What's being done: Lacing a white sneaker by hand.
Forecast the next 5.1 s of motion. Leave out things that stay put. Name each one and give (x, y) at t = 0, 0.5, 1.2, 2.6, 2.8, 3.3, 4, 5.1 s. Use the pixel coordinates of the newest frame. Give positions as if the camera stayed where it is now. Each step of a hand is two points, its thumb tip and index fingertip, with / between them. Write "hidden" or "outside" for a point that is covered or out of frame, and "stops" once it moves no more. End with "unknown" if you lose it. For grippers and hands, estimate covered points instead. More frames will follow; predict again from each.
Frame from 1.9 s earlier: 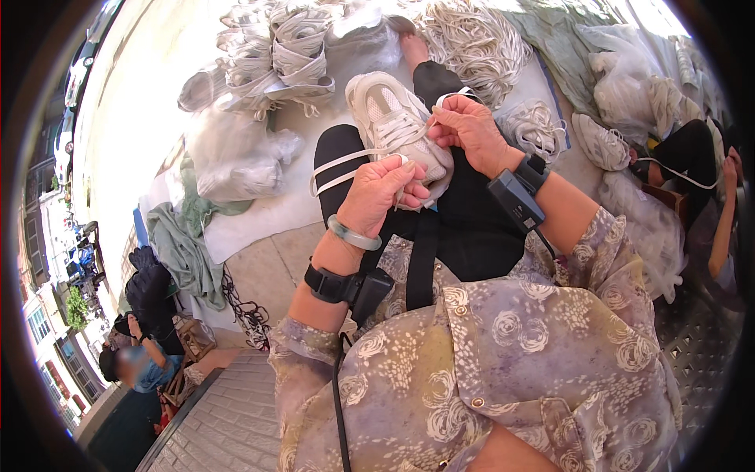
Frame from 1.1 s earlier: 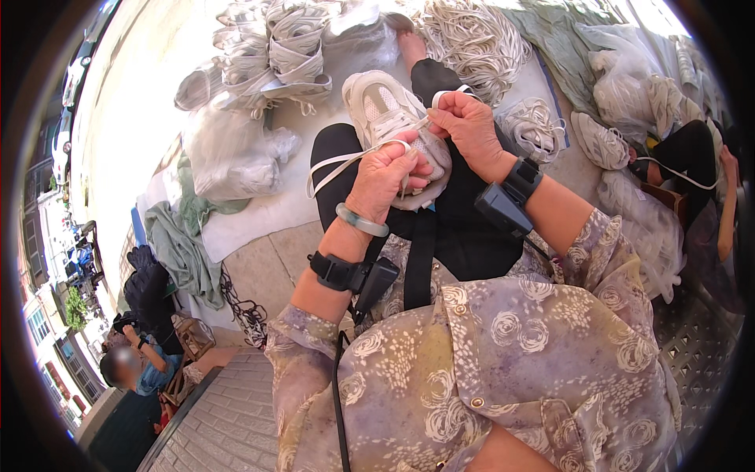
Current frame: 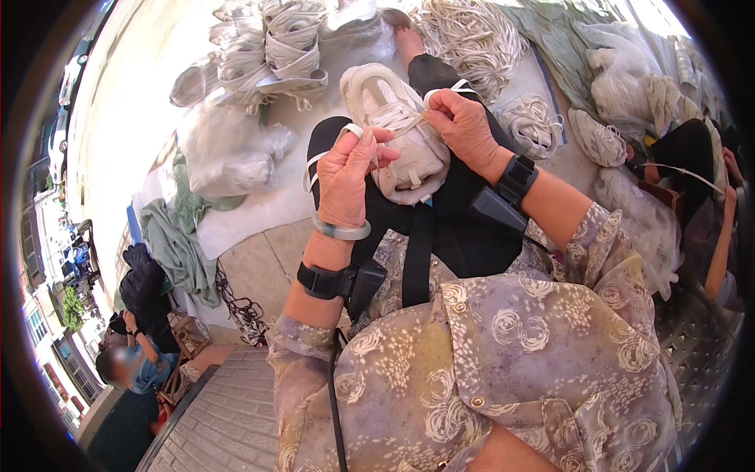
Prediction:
flat white shoelace: (395, 123) (387, 126) (395, 119) (385, 127) (381, 128) (374, 128) (431, 108) (401, 119)
left hand: (371, 137)/(387, 133) (321, 136)/(333, 140) (375, 134)/(374, 133) (410, 172)/(381, 138) (390, 165)/(377, 147) (379, 153)/(380, 139) (438, 124)/(433, 124) (385, 160)/(382, 150)
right hand: (427, 111)/(432, 109) (420, 110)/(425, 104) (443, 111)/(452, 111) (416, 137)/(414, 135) (401, 143)/(398, 140) (391, 139)/(389, 135) (479, 132)/(480, 136) (422, 151)/(423, 125)

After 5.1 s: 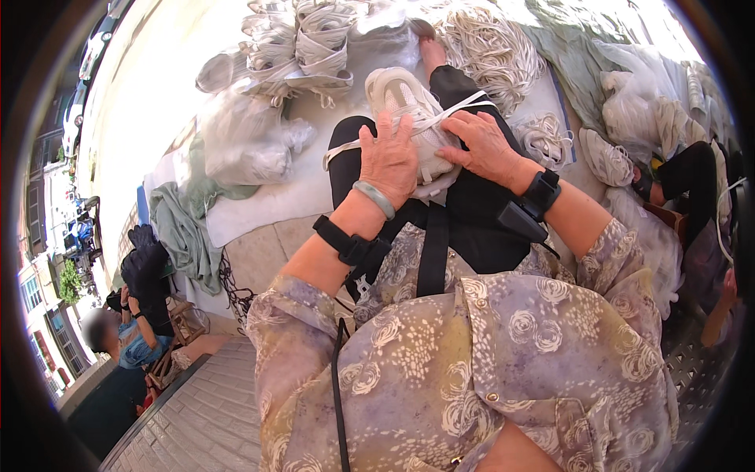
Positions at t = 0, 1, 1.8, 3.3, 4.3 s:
left hand: (405, 159)/(404, 149) (412, 152)/(411, 145) (418, 141)/(418, 133) (341, 125)/(345, 116) (401, 132)/(395, 139)
right hand: (442, 153)/(445, 129) (448, 154)/(448, 134) (431, 135)/(431, 133) (573, 122)/(572, 132) (453, 141)/(451, 133)

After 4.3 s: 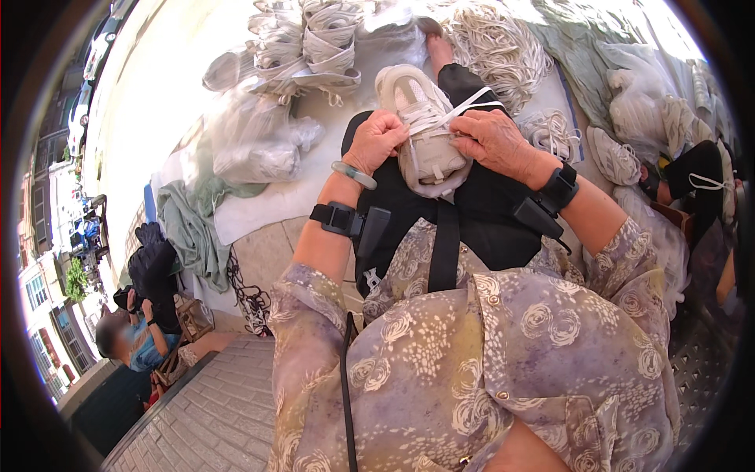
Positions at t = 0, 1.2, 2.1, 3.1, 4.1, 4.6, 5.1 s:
flat white shoelace: (427, 120) (428, 120) (438, 113) (448, 111) (428, 121) (433, 118) (436, 125)
left hand: (410, 129)/(404, 137) (414, 146)/(404, 133) (446, 132)/(439, 126) (446, 128)/(440, 124) (395, 151)/(385, 144) (422, 155)/(412, 156) (430, 195)/(417, 208)
right hand: (462, 139)/(460, 130) (494, 142)/(497, 138) (458, 136)/(460, 121) (459, 131)/(461, 124) (458, 115)/(461, 119) (465, 113)/(458, 109) (462, 108)/(457, 104)

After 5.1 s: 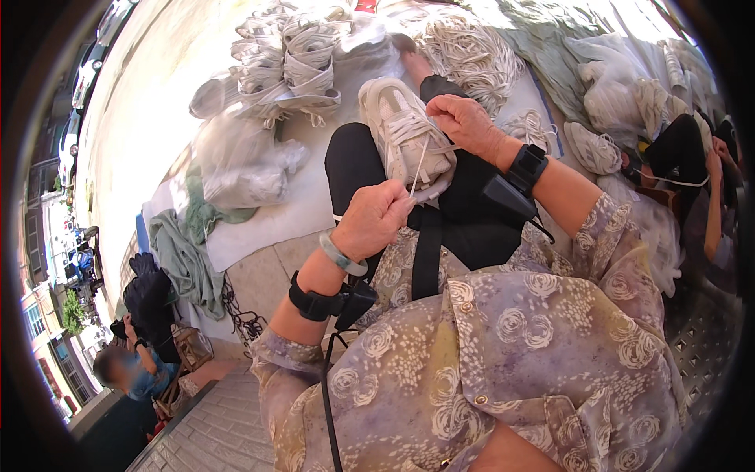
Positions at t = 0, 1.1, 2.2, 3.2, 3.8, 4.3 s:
flat white shoelace: (413, 135) (408, 124) (445, 125) (433, 124) (415, 128) (410, 128)
left hand: (412, 202)/(400, 215) (432, 203)/(439, 193) (397, 160)/(399, 161) (388, 166)/(389, 169) (403, 161)/(400, 153) (409, 167)/(408, 148)
right hand: (437, 117)/(432, 113) (400, 137)/(403, 150) unknown

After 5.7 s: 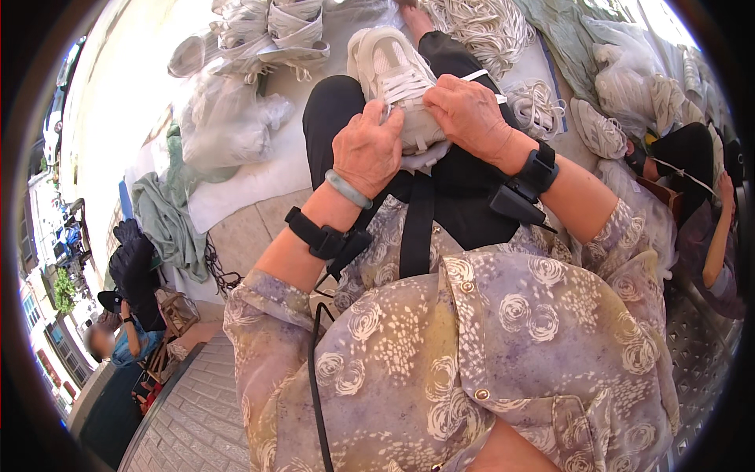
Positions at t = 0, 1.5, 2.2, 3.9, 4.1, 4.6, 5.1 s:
flat white shoelace: (405, 87) (447, 84) (403, 87) (400, 91) (400, 87) (427, 91) (419, 96)
left hand: (389, 133)/(401, 112) (377, 121)/(384, 100) (393, 120)/(395, 108) (401, 123)/(401, 111) (403, 118)/(401, 108) (404, 106)/(397, 101) (266, 181)/(260, 180)
right hand: (434, 106)/(433, 105) (405, 118)/(405, 111) (426, 110)/(422, 101) (422, 110)/(418, 104) (425, 108)/(420, 101) (494, 79)/(490, 73) (485, 48)/(480, 40)

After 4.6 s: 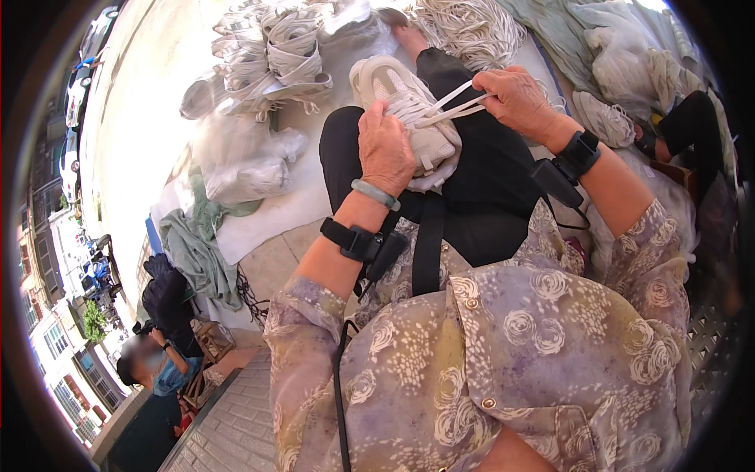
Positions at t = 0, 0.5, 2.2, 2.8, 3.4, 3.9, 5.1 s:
flat white shoelace: (425, 113) (417, 120) (401, 130) (401, 126) (415, 119) (403, 118) (404, 120)
left hand: (405, 131)/(398, 127) (288, 214)/(282, 214) (281, 248)/(279, 246) (233, 250)/(242, 258) (419, 140)/(423, 133) (418, 147)/(416, 127) (387, 134)/(395, 129)
right hand: (487, 91)/(482, 86) (470, 63)/(464, 55) (501, 98)/(492, 91) (622, 25)/(619, 27) (448, 116)/(449, 135) (438, 101)/(439, 118) (435, 110)/(441, 108)

